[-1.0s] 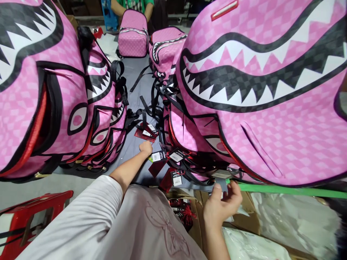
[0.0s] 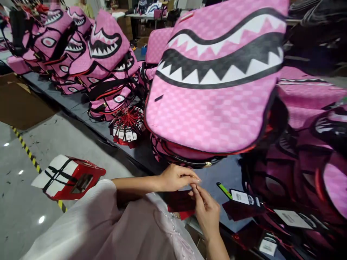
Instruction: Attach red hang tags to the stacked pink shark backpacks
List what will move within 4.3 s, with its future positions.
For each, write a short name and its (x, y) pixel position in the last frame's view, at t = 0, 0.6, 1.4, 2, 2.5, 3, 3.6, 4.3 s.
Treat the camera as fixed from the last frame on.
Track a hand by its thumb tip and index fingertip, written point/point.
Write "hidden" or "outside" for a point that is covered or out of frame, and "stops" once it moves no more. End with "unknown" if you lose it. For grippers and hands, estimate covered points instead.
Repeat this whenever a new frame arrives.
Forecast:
red and black hang tag: (181, 202) (142, 184) hidden hidden hidden hidden (149, 151) (154, 140)
stack of pink shark backpacks: (214, 90) (214, 90) (214, 90) (221, 102) (252, 106) (249, 110) (259, 106) (259, 106)
left hand: (201, 183)/(202, 185) (125, 160)/(126, 151) (129, 103)/(130, 105) (157, 115)/(156, 115) (182, 132)/(182, 134) (181, 143)/(177, 144) (166, 146)/(164, 148) (171, 131)/(168, 131)
right hand: (194, 191)/(190, 187) (153, 166)/(152, 166) (139, 147)/(145, 146) (164, 158)/(162, 157) unknown

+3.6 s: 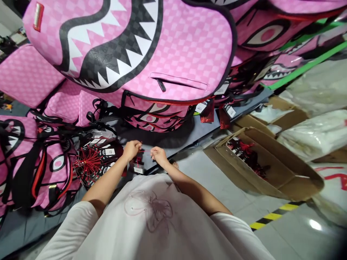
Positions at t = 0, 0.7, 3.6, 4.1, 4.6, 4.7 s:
red and black hang tag: (138, 166) (130, 154) (159, 141) (161, 141) stops
left hand: (141, 145)/(142, 148) (129, 134)/(129, 136) (169, 128)/(170, 124) stops
right hand: (150, 151)/(150, 153) (149, 149)/(148, 149) (185, 123)/(183, 115) (170, 124)/(167, 123) (174, 121)/(171, 121) (175, 121)/(172, 121)

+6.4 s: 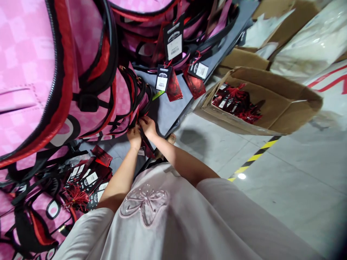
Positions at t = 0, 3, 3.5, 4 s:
red and black hang tag: (144, 150) (152, 139) (146, 141) (146, 138)
left hand: (136, 126)/(141, 128) (134, 137)/(142, 133) (143, 130)/(144, 130) (140, 129)/(142, 127)
right hand: (140, 120)/(138, 121) (137, 120)/(140, 123) (138, 121)/(142, 124) (134, 125)/(138, 126)

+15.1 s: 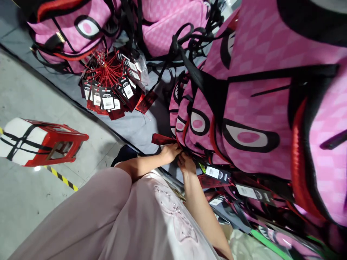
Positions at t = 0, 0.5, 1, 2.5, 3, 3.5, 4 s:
red and black hang tag: (162, 140) (162, 140) (164, 139) (173, 142) (182, 138) hidden hidden
left hand: (179, 152)/(180, 152) (180, 152)/(180, 153) (178, 152)/(180, 153) (195, 152)/(193, 156) (199, 151)/(202, 158) (209, 156)/(207, 159) (207, 154)/(210, 159)

